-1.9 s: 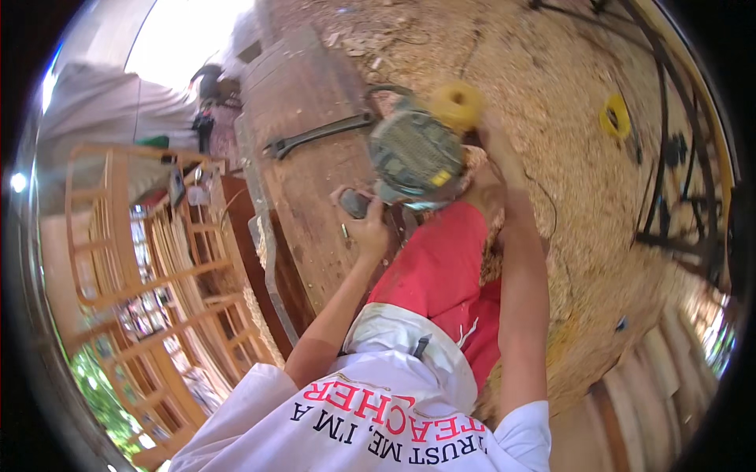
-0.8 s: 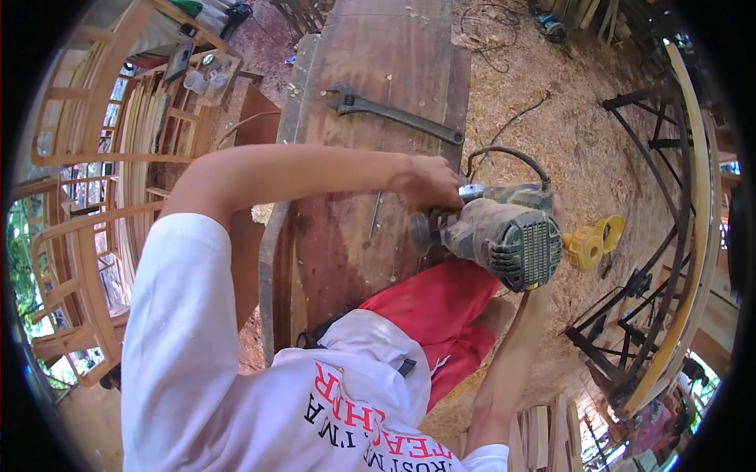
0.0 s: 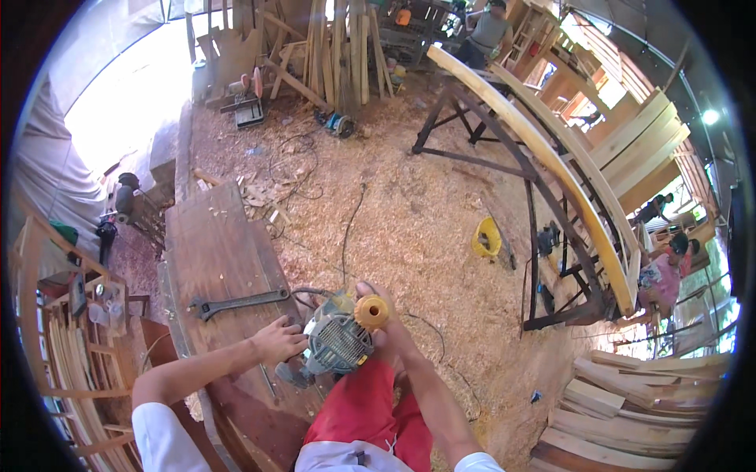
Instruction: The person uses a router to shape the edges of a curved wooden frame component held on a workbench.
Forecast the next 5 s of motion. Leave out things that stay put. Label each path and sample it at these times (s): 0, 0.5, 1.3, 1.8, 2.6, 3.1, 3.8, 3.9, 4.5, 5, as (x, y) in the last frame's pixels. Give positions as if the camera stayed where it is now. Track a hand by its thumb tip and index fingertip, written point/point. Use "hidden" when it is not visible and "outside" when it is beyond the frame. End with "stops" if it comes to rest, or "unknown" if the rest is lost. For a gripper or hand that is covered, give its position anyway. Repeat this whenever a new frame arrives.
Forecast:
grey plunge router with yellow knob: (335, 341) (334, 340) (332, 342) (296, 311) (294, 328) (316, 306) (278, 319) (278, 318) (276, 304) (293, 310)
left hand: (291, 352)/(302, 344) (289, 354)/(302, 348) (258, 361)/(266, 350) (249, 322)/(246, 320) (251, 345)/(252, 344) (282, 320)/(271, 303) (241, 331)/(235, 315) (237, 329)/(235, 316) (232, 319)/(236, 311) (246, 323)/(251, 316)
right hand: (360, 288)/(358, 293) (360, 284)/(360, 294) (356, 299)/(354, 306) (339, 295)/(344, 302) (336, 319)/(346, 332) (365, 295)/(375, 279) (345, 302)/(345, 282) (347, 302)/(345, 280) (343, 302)/(348, 277) (352, 297)/(354, 281)

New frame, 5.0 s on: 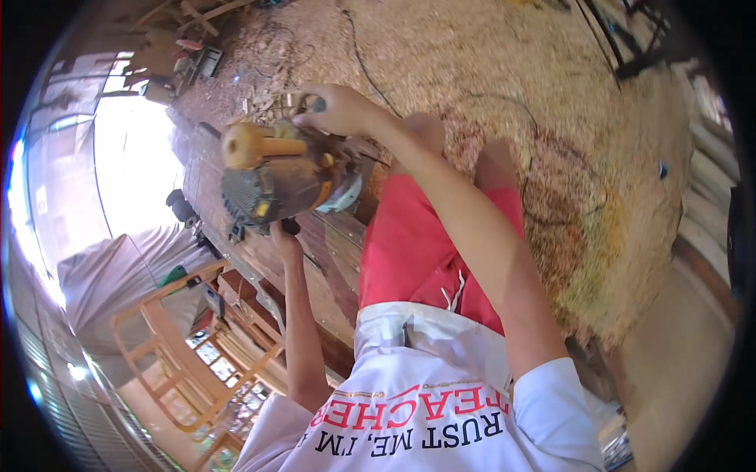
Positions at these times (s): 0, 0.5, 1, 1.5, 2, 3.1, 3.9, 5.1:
grey plunge router with yellow knob: (283, 177) (286, 181) (290, 175) (285, 178) (316, 163) (353, 147) (312, 167) (258, 172)
left hand: (271, 216)/(277, 206) (288, 211)/(267, 208) (294, 205)/(272, 200) (294, 202)/(270, 198) (294, 203)/(267, 199) (283, 165)/(309, 168) (274, 186)/(284, 189) (243, 208)/(245, 198)
right hand: (294, 127)/(302, 107) (270, 183)/(269, 131) (265, 166)/(251, 117) (263, 161)/(229, 140) (319, 65)/(316, 66) (377, 105)/(385, 94) (334, 111)/(345, 110) (266, 106)/(288, 106)

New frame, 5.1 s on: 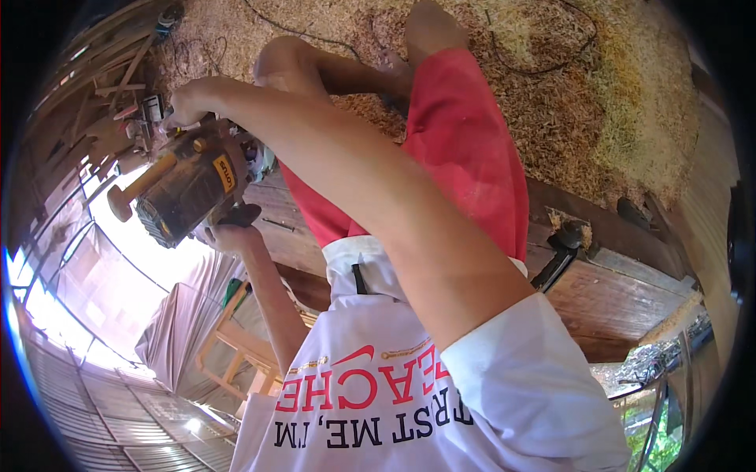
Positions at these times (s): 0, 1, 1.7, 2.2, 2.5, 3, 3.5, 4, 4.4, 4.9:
grey plunge router with yellow knob: (197, 181) (205, 184) (196, 197) (195, 209) (200, 176) (200, 181) (203, 190) (223, 184) (238, 166) (250, 143)
left hand: (209, 215)/(207, 205) (210, 208)/(206, 206) (205, 206)/(206, 200) (205, 207)/(206, 201) (202, 204)/(200, 197) (199, 202)/(201, 193) (207, 203)/(207, 188) (242, 187)/(240, 167) (250, 170)/(246, 147) (229, 198)/(238, 196)
right hand: (159, 134)/(185, 115) (146, 146)/(171, 111) (135, 201)/(125, 199) (130, 214)/(128, 207) (154, 114)/(180, 96) (157, 115)/(185, 101) (163, 131)/(189, 121) (181, 123)/(200, 109) (189, 108)/(209, 94) (248, 93)/(242, 78)

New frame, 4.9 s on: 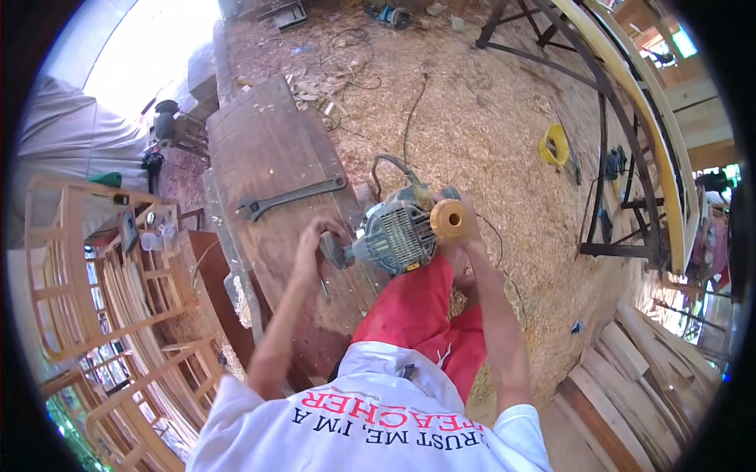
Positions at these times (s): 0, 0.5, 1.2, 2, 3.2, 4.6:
grey plunge router with yellow knob: (397, 234) (353, 287) (623, 161) (602, 15) outside outside
left hand: (341, 231)/(343, 237) (319, 267)/(315, 270) (530, 136)/(523, 139) outside outside outside
right hand: (427, 212)/(432, 197) (468, 262)/(480, 252) (693, 177)/(700, 159) (620, 21)/(621, 18) outside/(582, 2) outside

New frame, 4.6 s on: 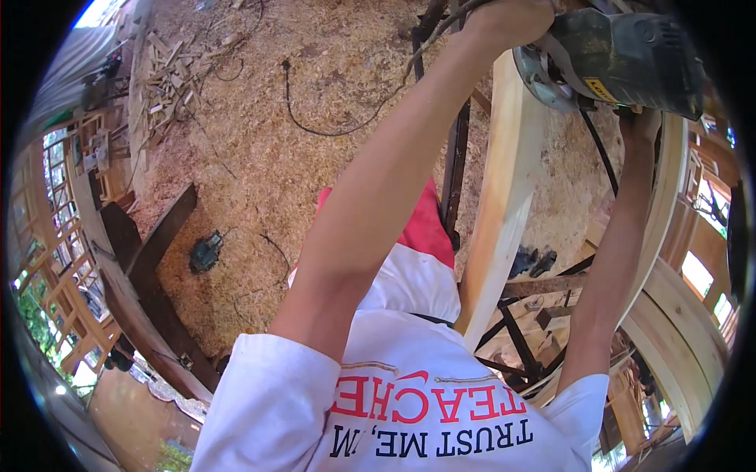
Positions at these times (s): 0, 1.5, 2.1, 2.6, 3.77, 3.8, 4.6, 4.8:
grey plunge router with yellow knob: (608, 61) (621, 55) (638, 51) (577, 93) (560, 62) (558, 61) (550, 21) (556, 18)
left hand: outside (508, 18)/outside (537, 28)/(524, 1) (527, 34)/(509, 6) outside outside outside outside

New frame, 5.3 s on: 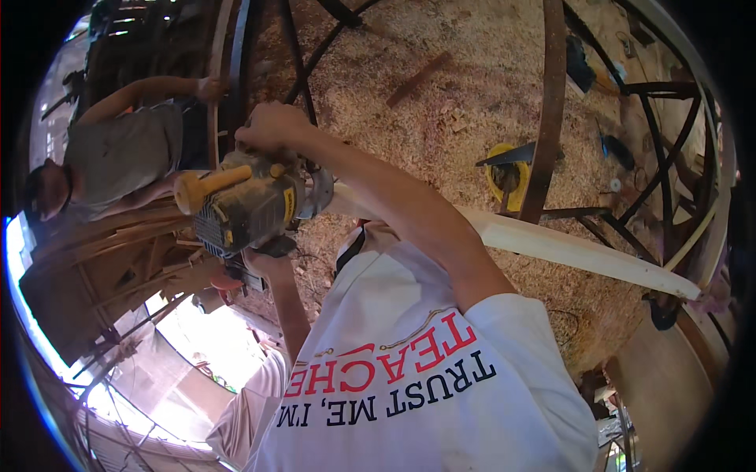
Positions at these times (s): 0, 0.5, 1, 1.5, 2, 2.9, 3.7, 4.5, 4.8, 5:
grey plunge router with yellow knob: (252, 203) (250, 212) (242, 213) (270, 207) (280, 176) (286, 170) (269, 177) (295, 167) (286, 170) (286, 166)
left hand: (244, 237)/(246, 220) (247, 245)/(248, 231) (242, 245)/(246, 228) (255, 243)/(250, 233) (271, 204)/(263, 196) (283, 216)/(285, 203) (276, 209)/(276, 195) (290, 202)/(288, 196) (259, 227)/(266, 215) (268, 211)/(273, 214)
right hand: (243, 139)/(261, 130) (244, 143)/(261, 135) (244, 138)/(261, 134) (250, 137)/(270, 129) (255, 123)/(280, 124) (263, 115)/(284, 113) (250, 127)/(270, 121) (267, 110)/(284, 107) (262, 117)/(287, 113) (263, 115)/(283, 106)

